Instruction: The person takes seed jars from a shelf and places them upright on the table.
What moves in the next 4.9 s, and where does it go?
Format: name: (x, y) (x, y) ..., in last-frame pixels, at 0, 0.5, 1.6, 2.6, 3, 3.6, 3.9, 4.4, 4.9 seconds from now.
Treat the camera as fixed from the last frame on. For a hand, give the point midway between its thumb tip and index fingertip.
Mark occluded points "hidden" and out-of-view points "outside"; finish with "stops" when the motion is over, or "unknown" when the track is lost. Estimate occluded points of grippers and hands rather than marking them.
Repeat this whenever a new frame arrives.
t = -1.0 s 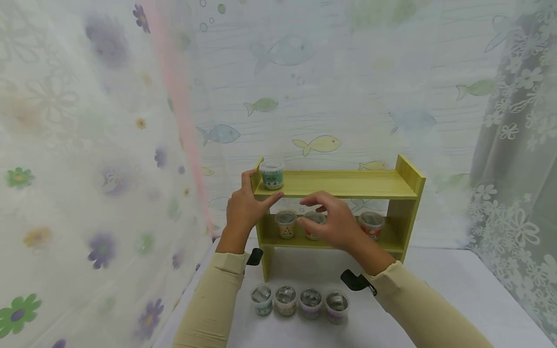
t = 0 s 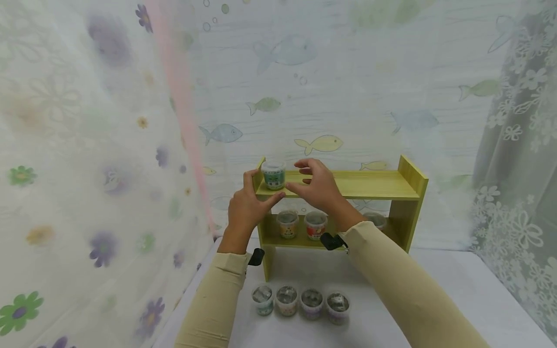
seed jar with teal label: (273, 175) (273, 175) (282, 176) (292, 178) (299, 179) (309, 180) (316, 181) (325, 184) (336, 186)
right hand: (288, 174) (275, 166) (284, 167) (287, 168) (294, 170) (306, 172) (312, 174) (322, 176) (331, 178)

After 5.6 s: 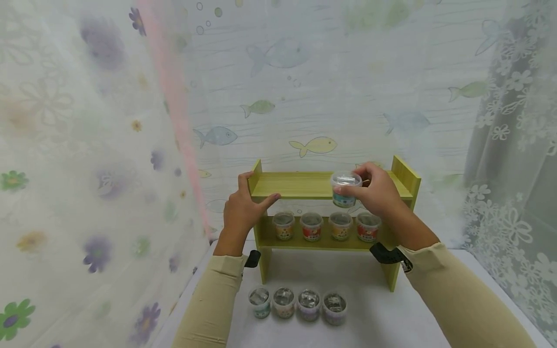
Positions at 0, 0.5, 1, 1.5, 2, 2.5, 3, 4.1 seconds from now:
seed jar with teal label: (346, 189) (356, 204) (359, 225) (362, 251) (366, 277) (365, 295) (365, 308) (364, 309)
left hand: (263, 184) (263, 184) (262, 184) (263, 183) (263, 183) (257, 177) (250, 177) (250, 178)
right hand: (341, 182) (352, 197) (354, 221) (358, 248) (361, 273) (360, 293) (360, 302) (360, 304)

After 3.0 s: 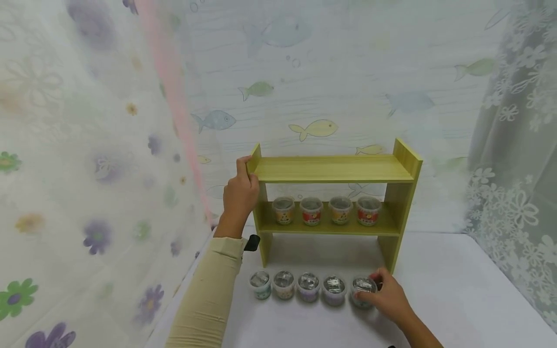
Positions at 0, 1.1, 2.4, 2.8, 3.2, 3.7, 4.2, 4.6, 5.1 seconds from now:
right hand: (359, 286) (359, 288) (360, 265) (365, 242) (370, 222) (369, 206) (365, 202) (365, 205) (367, 208)

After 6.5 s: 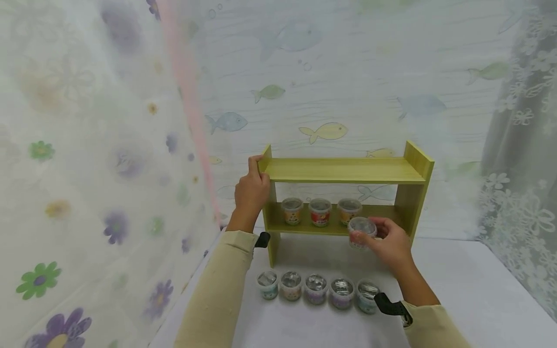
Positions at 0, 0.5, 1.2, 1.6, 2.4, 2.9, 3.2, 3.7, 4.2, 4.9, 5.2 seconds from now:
seed jar with red label: (362, 231) (341, 246) (312, 261) (294, 270) (274, 291) (271, 301) (270, 304) stops
right hand: (358, 226) (336, 241) (308, 257) (291, 267) (270, 289) (266, 301) (266, 303) (268, 308) (266, 308) (268, 297) (270, 291)

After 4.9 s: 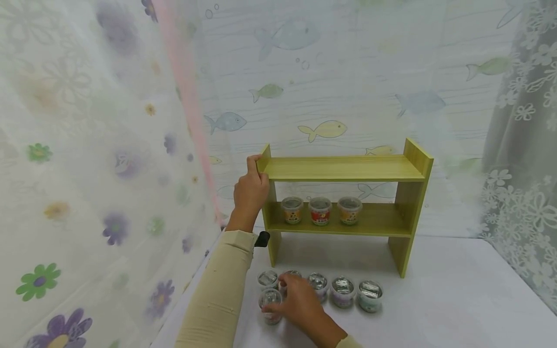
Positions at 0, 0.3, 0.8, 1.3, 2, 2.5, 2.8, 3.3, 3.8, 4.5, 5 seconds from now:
right hand: (268, 296) (270, 290) (282, 274) (298, 255) (329, 232) (348, 207) (348, 200) (348, 201) (347, 204) stops

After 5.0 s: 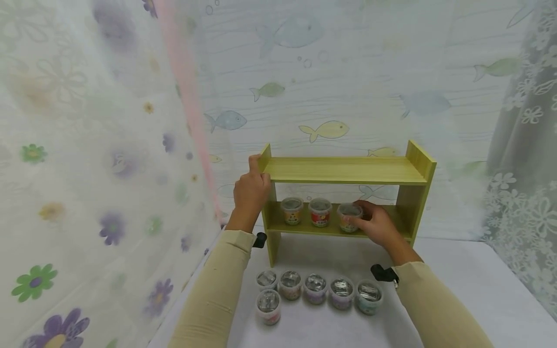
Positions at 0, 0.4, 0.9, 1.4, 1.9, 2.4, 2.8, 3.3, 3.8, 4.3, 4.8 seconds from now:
seed jar with orange label: (350, 217) (350, 218) (350, 219) (348, 222) (348, 224) (347, 227) (343, 233) (337, 242) (327, 253) (317, 269) (310, 280)
right hand: (345, 210) (346, 211) (345, 214) (341, 217) (339, 219) (340, 224) (336, 229) (329, 238) (320, 249) (312, 262) (304, 273)

